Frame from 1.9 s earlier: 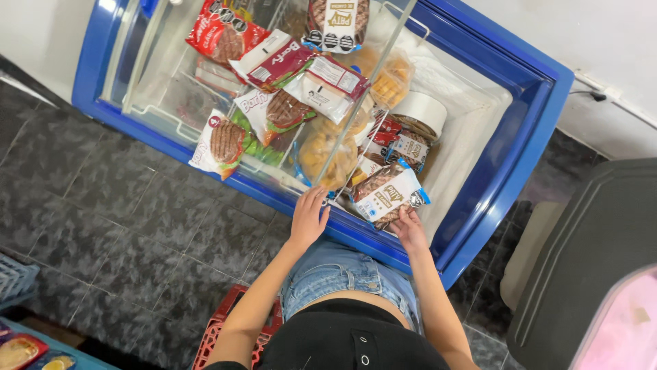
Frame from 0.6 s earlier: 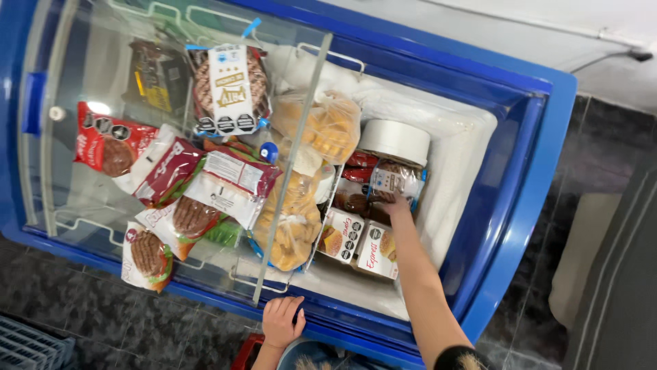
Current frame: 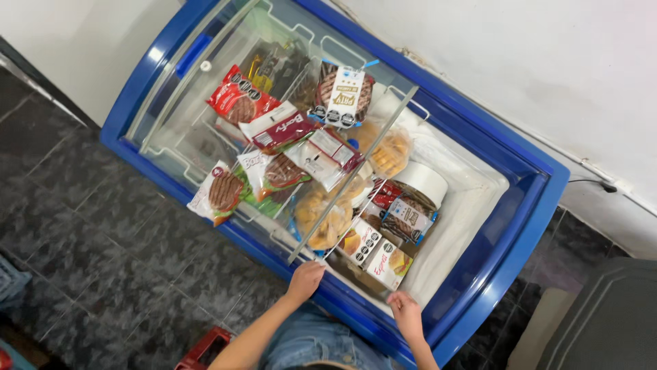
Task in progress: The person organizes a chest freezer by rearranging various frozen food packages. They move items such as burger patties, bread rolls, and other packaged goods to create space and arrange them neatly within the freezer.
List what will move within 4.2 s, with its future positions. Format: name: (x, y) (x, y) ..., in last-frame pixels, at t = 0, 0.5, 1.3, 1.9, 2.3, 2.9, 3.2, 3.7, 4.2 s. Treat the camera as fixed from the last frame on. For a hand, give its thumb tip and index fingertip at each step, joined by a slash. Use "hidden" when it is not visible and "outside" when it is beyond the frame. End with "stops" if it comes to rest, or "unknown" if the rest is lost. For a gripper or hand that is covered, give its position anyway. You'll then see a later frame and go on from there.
white and blue Paty burger pack: (343, 95) (343, 95) (342, 93) (352, 96) (404, 129) (415, 217) stops
left hand: (328, 272)/(322, 281) (354, 309)/(349, 309) (333, 115)/(308, 90) (353, 110)/(328, 98) (399, 130)/(397, 109) (424, 217)/(422, 203) (418, 215)/(404, 208) (421, 227)/(410, 227) (420, 248)/(420, 240)
right hand: (393, 306)/(390, 308) (336, 274)/(327, 275) (374, 278)/(387, 266) (377, 270)/(386, 257) (399, 281)/(403, 270) (406, 298)/(402, 291) (405, 284)/(398, 278) (402, 287)/(396, 283) (399, 293)/(393, 290)

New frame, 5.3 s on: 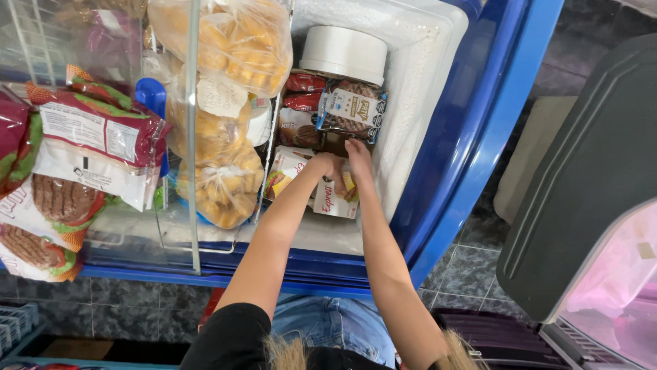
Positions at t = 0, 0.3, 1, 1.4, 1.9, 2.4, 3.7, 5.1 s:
bunch of red Swift burger packs: (304, 91) (304, 91) (304, 91) (304, 91) (318, 88) (313, 90) (314, 99) (336, 286)
left hand: (349, 199)/(339, 183) (350, 193)/(350, 164) (251, 260)/(249, 250) (247, 258)/(247, 253) (247, 256)/(247, 252) (247, 257)/(248, 254) (248, 251)/(250, 245) (332, 357)/(292, 295)
right hand: (344, 138)/(350, 138) (345, 143)/(346, 137) (295, 143)/(313, 141) (272, 145)/(267, 136) (298, 117)/(299, 106) (303, 95)/(297, 90) (337, 103)/(332, 101) (361, 309)/(380, 270)

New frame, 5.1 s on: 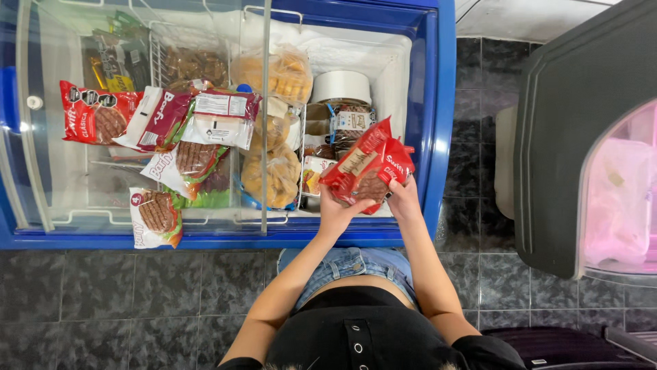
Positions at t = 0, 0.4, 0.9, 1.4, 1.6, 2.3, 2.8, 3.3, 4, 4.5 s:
bunch of red Swift burger packs: (368, 164) (374, 163) (354, 128) (351, 146) (352, 151) (349, 152) (345, 151) (351, 153) stops
red Swift burger pack: (99, 115) (99, 115) (99, 115) (99, 115) (99, 115) (99, 115) (99, 115) (107, 103) (103, 41) (374, 138)
left hand: (375, 207)/(341, 173) (374, 199)/(349, 139) (353, 144)/(337, 107) (356, 146)/(352, 124) (350, 153)/(352, 133) (351, 149)/(349, 140) (253, 161)/(253, 153) (70, 100)/(65, 124) (68, 51)/(70, 52) (378, 136)/(379, 132)
right hand: (387, 181)/(394, 162) (380, 180)/(394, 156) (355, 148)/(358, 113) (358, 154)/(353, 138) (359, 151)/(352, 144) (349, 154)/(349, 147) (341, 147)/(348, 143) (371, 174)/(369, 167) (376, 177)/(373, 170) (374, 159)/(374, 126)

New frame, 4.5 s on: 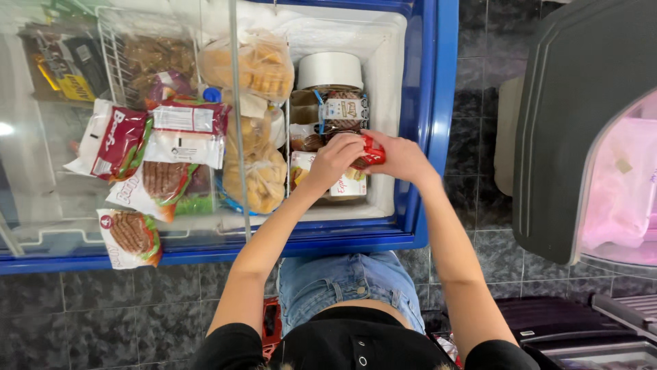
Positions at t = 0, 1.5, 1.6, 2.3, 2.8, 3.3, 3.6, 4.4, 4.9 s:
red Swift burger pack: (364, 151) (338, 144) (339, 143) (340, 142) (334, 143) (338, 138) stops
left hand: (367, 157)/(368, 153) (333, 147)/(333, 152) (333, 148)/(334, 152) (346, 149)/(340, 139) (329, 135)/(331, 141) (327, 183)/(328, 148) (312, 168)/(322, 147) (309, 233)/(306, 248) (248, 247)/(250, 249)
right hand: (364, 178)/(364, 138) (346, 149)/(339, 137) (346, 147)/(339, 137) (343, 143)/(346, 144) (339, 138)/(337, 140) (332, 185)/(332, 155) (343, 204)/(328, 164) (361, 215)/(376, 216) (299, 182)/(297, 171)

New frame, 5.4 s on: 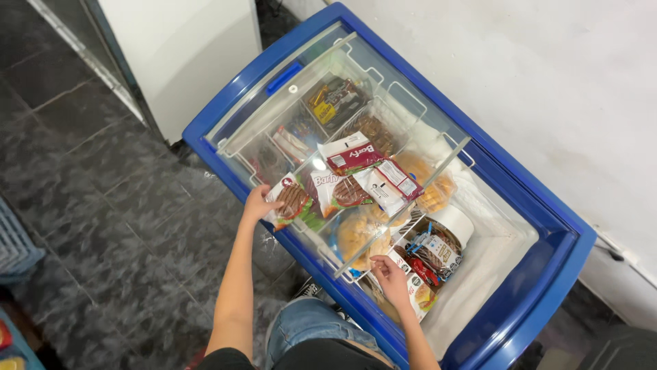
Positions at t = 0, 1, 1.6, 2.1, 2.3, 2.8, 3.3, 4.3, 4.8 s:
white and maroon Barfy burger pack: (286, 200) (359, 247) (385, 246) (383, 248) (383, 248) (380, 247) (381, 248) (424, 294) (418, 322)
white and maroon Barfy burger pack: (350, 154) (350, 154) (350, 154) (344, 154) (346, 150) (314, 130) (362, 194) (389, 255) (412, 274)
left hand: (288, 208)/(272, 190) (321, 224)/(319, 213) (333, 191)/(318, 191) (330, 186)/(330, 160) (344, 178)/(344, 147) (304, 129)/(301, 122) (350, 186)/(351, 180) (369, 249)/(383, 242) (398, 275)/(398, 264)
right hand: (374, 272)/(372, 265) (358, 259)/(360, 253) (387, 264)/(390, 259) (387, 265)/(387, 263) (386, 266)/(386, 263) (382, 265)/(383, 260) (396, 249)/(380, 236) (436, 283)/(425, 273) (445, 323)/(427, 296)

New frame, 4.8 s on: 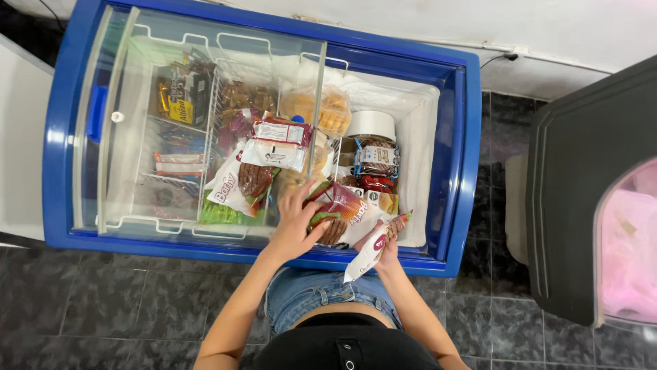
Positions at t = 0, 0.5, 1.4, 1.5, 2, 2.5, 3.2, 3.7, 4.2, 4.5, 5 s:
white and maroon Barfy burger pack: (376, 247) (377, 237) (353, 162) (353, 160) (351, 154) (350, 150) (349, 150) (346, 154) stops
white and maroon Barfy burger pack: (344, 214) (374, 212) (350, 157) (349, 155) (346, 151) (346, 148) (345, 149) (340, 153) stops
left hand: (330, 226)/(325, 215) (365, 231)/(364, 213) (361, 216)/(351, 205) (360, 208)/(349, 198) (354, 137)/(339, 150) (353, 145)/(342, 143) (352, 151)/(338, 148) (375, 206)/(377, 201) (287, 185)/(279, 160) (290, 165)/(290, 139) (271, 143)/(270, 153)
right hand: (399, 227)/(374, 216) (386, 243)/(387, 236) (355, 150)/(352, 161) (357, 150)/(351, 160) (351, 143)/(353, 161) (349, 146)/(349, 160) (374, 180)/(371, 181) (408, 192)/(403, 191) (379, 192)/(371, 189) (369, 196)/(362, 191) (376, 196)/(370, 190)

